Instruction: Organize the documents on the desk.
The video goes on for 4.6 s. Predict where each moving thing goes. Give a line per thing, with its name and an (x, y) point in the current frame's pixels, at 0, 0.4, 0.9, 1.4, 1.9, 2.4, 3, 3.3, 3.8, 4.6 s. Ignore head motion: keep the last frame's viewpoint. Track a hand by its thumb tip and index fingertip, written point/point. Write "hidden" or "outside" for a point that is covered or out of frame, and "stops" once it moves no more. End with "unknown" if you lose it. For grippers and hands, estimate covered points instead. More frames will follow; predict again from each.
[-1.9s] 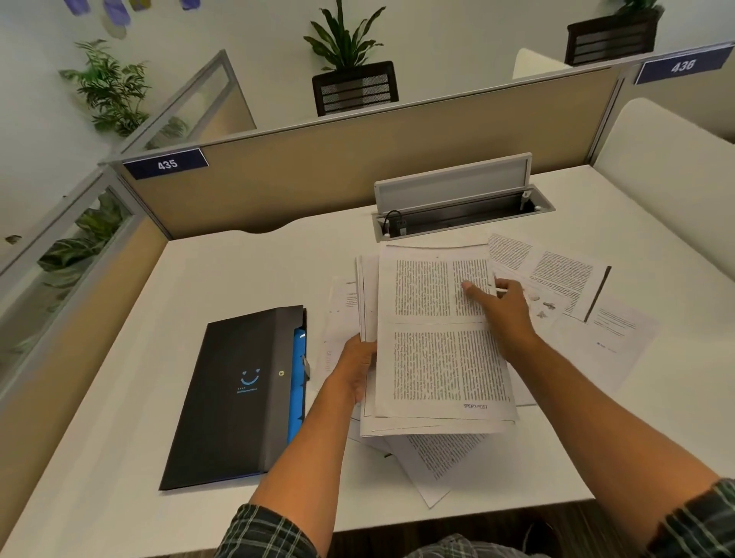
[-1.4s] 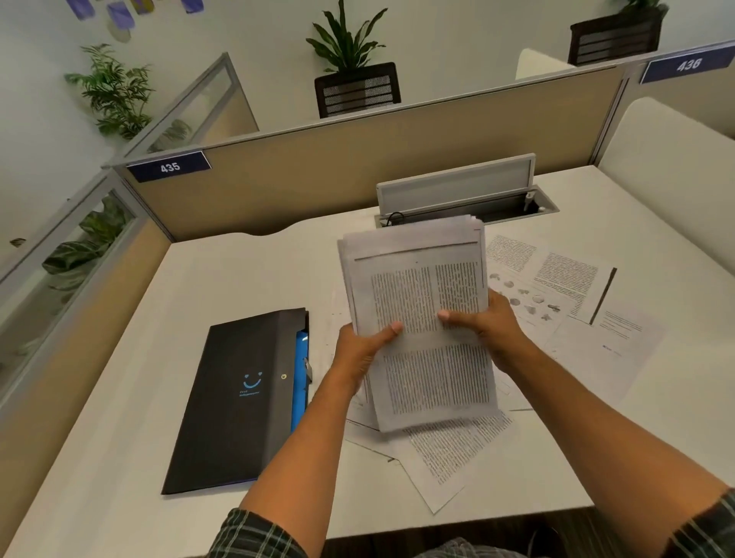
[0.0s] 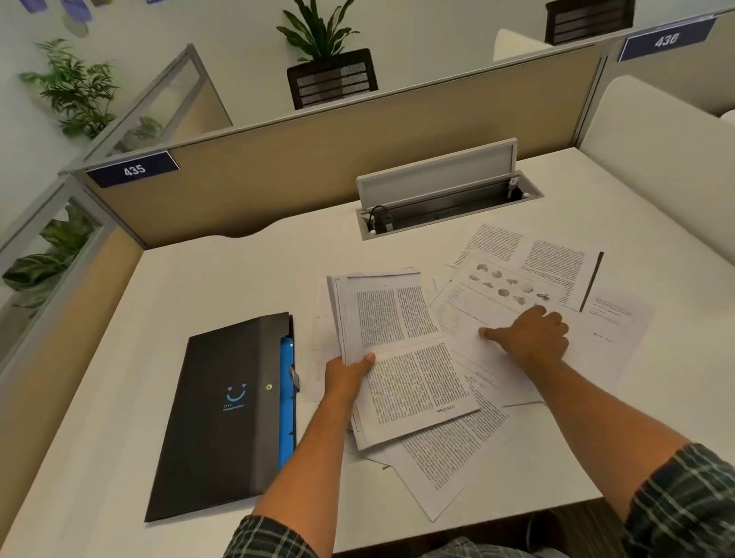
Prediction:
worksheet with rows of small pictures: (488, 316) (488, 316) (488, 316) (488, 316) (488, 316) (488, 316) (488, 316) (488, 316) (488, 316) (494, 280)
right hand: (480, 332)/(543, 318) (482, 330)/(557, 308) (487, 328)/(536, 321) (508, 315)/(551, 285) (509, 314)/(555, 279) (507, 314)/(548, 285) (507, 311)/(537, 257) (510, 315)/(553, 275) stops

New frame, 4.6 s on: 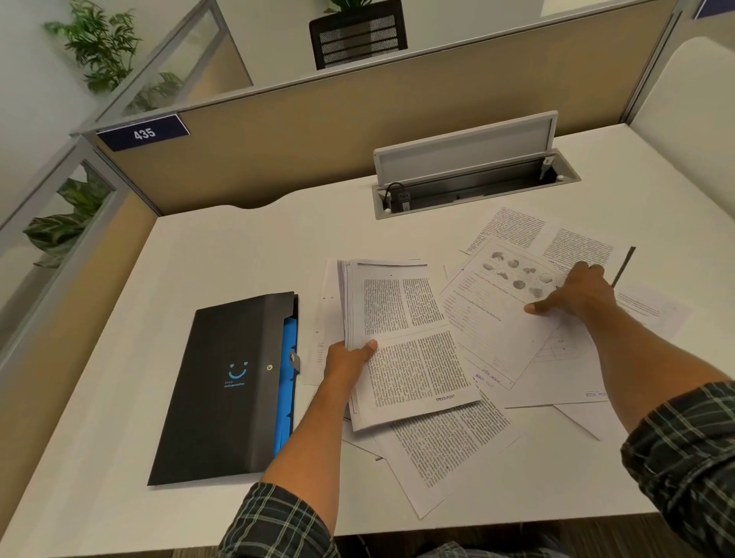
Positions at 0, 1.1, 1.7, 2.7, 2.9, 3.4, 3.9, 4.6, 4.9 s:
stack of printed papers: (405, 339) (402, 342) (400, 355) (415, 279) (419, 317) (414, 300) (415, 333) (418, 333) (422, 333)
worksheet with rows of small pictures: (502, 308) (484, 289) (424, 299) (417, 281) (420, 316) (415, 300) (418, 333) (420, 333) (423, 333)
text sheet with black stripe: (555, 242) (555, 242) (555, 242) (555, 242) (555, 242) (555, 242) (549, 256) stops
left hand: (376, 342)/(362, 343) (379, 344)/(361, 345) (359, 351)/(362, 360) (386, 314)/(383, 286) (386, 337)/(380, 318) (393, 325)/(386, 309) (393, 342)/(384, 334) stops
right hand: (526, 310)/(579, 277) (501, 266)/(506, 261) (471, 267)/(475, 275) (448, 268)/(457, 242) (445, 315)/(453, 282) (448, 301)/(453, 282) (557, 313)/(565, 279) (584, 300)/(587, 291) (564, 296)/(587, 284)

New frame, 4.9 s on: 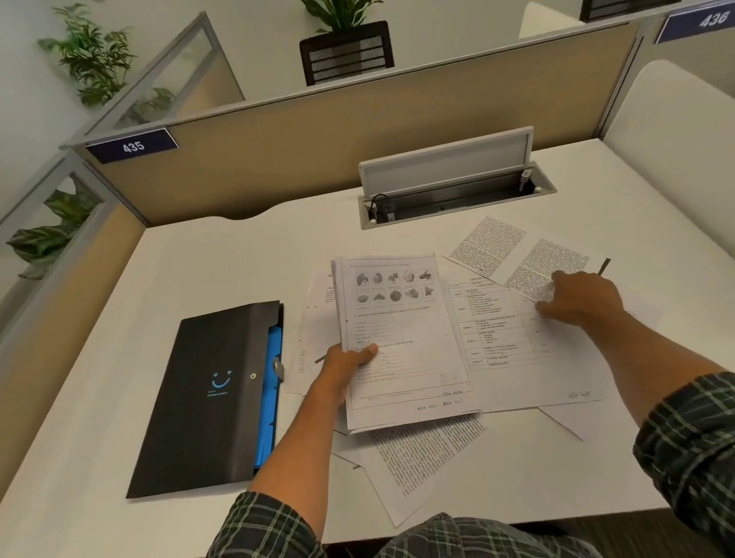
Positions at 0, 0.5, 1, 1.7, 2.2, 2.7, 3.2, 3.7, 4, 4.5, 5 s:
stack of printed papers: (403, 339) (405, 339) (402, 335) (391, 337) (388, 343) (387, 301) (382, 301) (376, 305) (374, 320) (369, 328) (363, 332)
text sheet with black stripe: (525, 260) (511, 280) (509, 278) (418, 218) (396, 296) (382, 288) (365, 301) (362, 306) (360, 320) (354, 329) (346, 336)
table of contents sheet: (511, 339) (511, 339) (511, 339) (511, 339) (511, 339) (511, 339) (511, 339) (511, 339) (511, 339) (456, 357) (435, 318)
left hand: (378, 350)/(371, 344) (379, 348)/(373, 342) (377, 347)/(371, 342) (371, 344)/(367, 340) (363, 336)/(364, 332) (358, 324)/(365, 324) (337, 318)/(353, 307) (357, 321)/(351, 317) (352, 334)/(347, 329) (347, 345)/(341, 338) (339, 348)/(333, 340)
right hand: (540, 302)/(562, 290) (534, 305)/(571, 274) (533, 307)/(576, 281) (468, 244)/(485, 243) (435, 286)/(460, 285) (419, 301)/(426, 274) (411, 311)/(417, 289) (466, 340)/(523, 321) (474, 350)/(544, 341) (488, 347)/(554, 340) (497, 287)/(514, 280)

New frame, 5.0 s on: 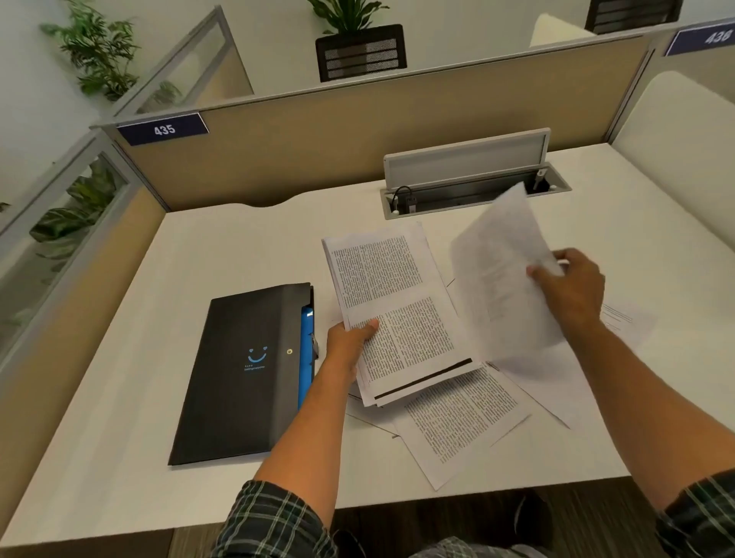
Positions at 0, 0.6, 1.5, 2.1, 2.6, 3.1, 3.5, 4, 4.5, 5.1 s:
stack of printed papers: (399, 311) (420, 318) (469, 266) (500, 283) (537, 284) (569, 265) (502, 276) (457, 284) (441, 295) (441, 292)
text sheet with black stripe: (399, 306) (371, 290) hidden hidden hidden hidden hidden hidden hidden hidden
table of contents sheet: (508, 276) (450, 287) (500, 272) (535, 291) (574, 294) (607, 273) (587, 274) hidden hidden hidden
text sheet with black stripe: (448, 420) (448, 420) (448, 420) (448, 420) (436, 389) (438, 349) (482, 318) (473, 291) (451, 296) (449, 295)
left hand: (377, 325)/(369, 318) (395, 313)/(396, 313) (438, 293)/(432, 278) (404, 340)/(377, 309) (385, 365)/(350, 335) (380, 273)/(379, 266) (412, 223)/(407, 213) (389, 212)/(369, 210) (380, 225)/(362, 216) (406, 305)/(398, 285)
right hand: (531, 268)/(546, 263) (484, 276)/(499, 283) (508, 265)/(516, 241) (523, 295)/(530, 285) (556, 301)/(565, 287) (584, 279)/(599, 269) (520, 288)/(528, 275) (482, 301)/(480, 290) (458, 295)/(460, 281) (470, 309)/(469, 291)

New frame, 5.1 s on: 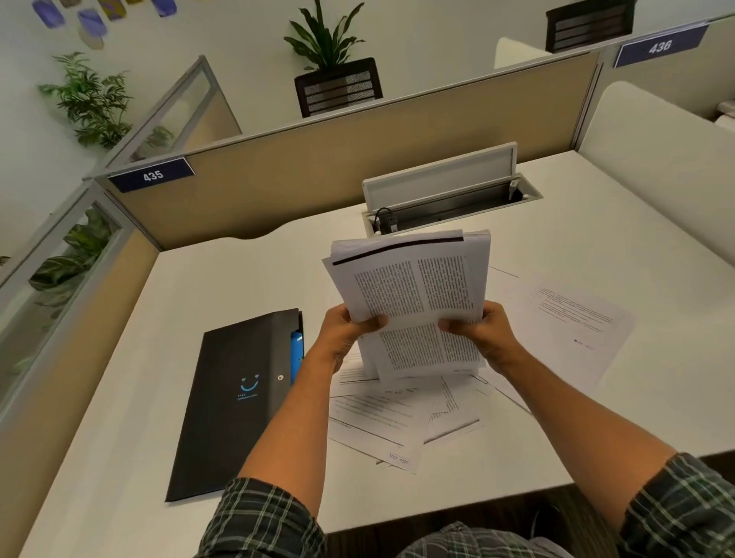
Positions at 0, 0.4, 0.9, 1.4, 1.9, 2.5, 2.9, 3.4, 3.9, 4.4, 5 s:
stack of printed papers: (416, 307) (425, 297) (409, 344) (411, 349) (410, 342) (418, 340) (429, 346) (426, 297) (435, 309) (413, 312) (390, 342)
text sheet with black stripe: (413, 311) (426, 298) (409, 341) (412, 345) (410, 338) (419, 378) (426, 410) hidden hidden hidden hidden
mostly blank sheet with text box: (566, 337) (566, 337) (566, 337) (559, 345) (507, 303) (411, 277) (432, 316) (430, 290) (443, 305) (416, 304) (390, 337)
bordered chapter title page: (505, 311) (505, 311) (505, 311) (505, 311) (505, 311) (505, 311) (505, 311) (505, 311) (505, 311) (505, 311) (470, 303)
left hand: (385, 323)/(376, 305) (403, 304)/(394, 287) (388, 341)/(378, 332) (389, 345)/(378, 336) (391, 341)/(381, 332) (371, 336)/(380, 345) (395, 331)/(397, 324) (404, 286)/(397, 281) (408, 330)/(400, 304) (381, 313)/(374, 304) (361, 341)/(352, 335)
right hand: (443, 322)/(442, 305) (455, 296)/(456, 278) (536, 330)/(589, 315) (565, 337)/(626, 319) (537, 271)/(543, 275) (454, 219)/(458, 220) (462, 273)/(489, 257) (450, 282)/(458, 259) (463, 317)/(463, 300) (455, 288)/(444, 302) (453, 368)/(458, 327)

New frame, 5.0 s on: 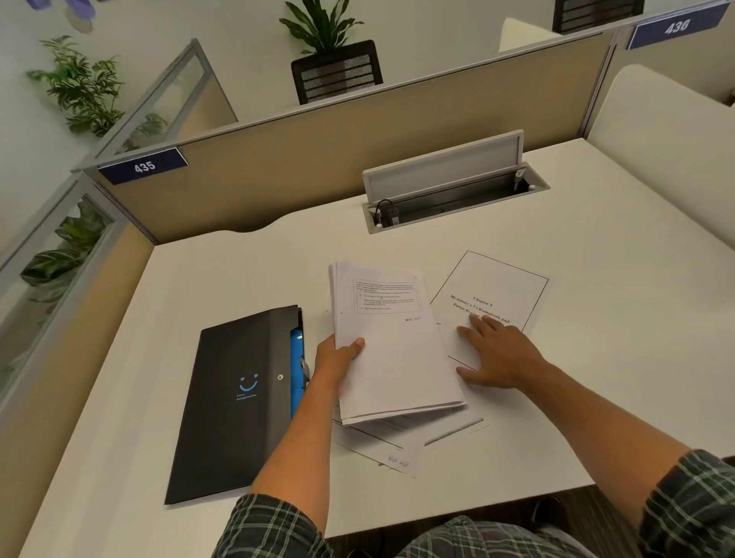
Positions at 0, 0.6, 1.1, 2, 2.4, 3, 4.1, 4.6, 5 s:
stack of printed papers: (393, 341) (390, 348) (396, 351) (425, 326) (473, 299) (493, 309) (517, 280) (517, 276) (526, 273)
mostly blank sheet with text box: (394, 341) (393, 348) (398, 351) (365, 280) hidden hidden hidden hidden hidden
bordered chapter title page: (482, 311) (486, 310) (536, 263) (468, 313) (500, 311) (519, 323) (529, 287) (527, 284) (536, 280)
sheet with circular diagram: (357, 326) (357, 326) (357, 326) (357, 326) (357, 326) (357, 326) (388, 335) (396, 328) (382, 270)
left hand: (362, 340)/(354, 333) (363, 346)/(353, 340) (369, 347)/(357, 341) (389, 317)/(390, 318) (406, 286)/(435, 301) (441, 334)/(431, 313) (369, 361)/(324, 345) (345, 326)/(343, 338) (329, 296)/(328, 298)
right hand: (458, 368)/(462, 324) (504, 353)/(477, 331) (568, 281)/(543, 271) (506, 273)/(495, 268) (499, 293)/(504, 273) (518, 313)/(520, 297) (533, 290)/(545, 283) (534, 282)/(546, 272) (542, 273)/(557, 261)

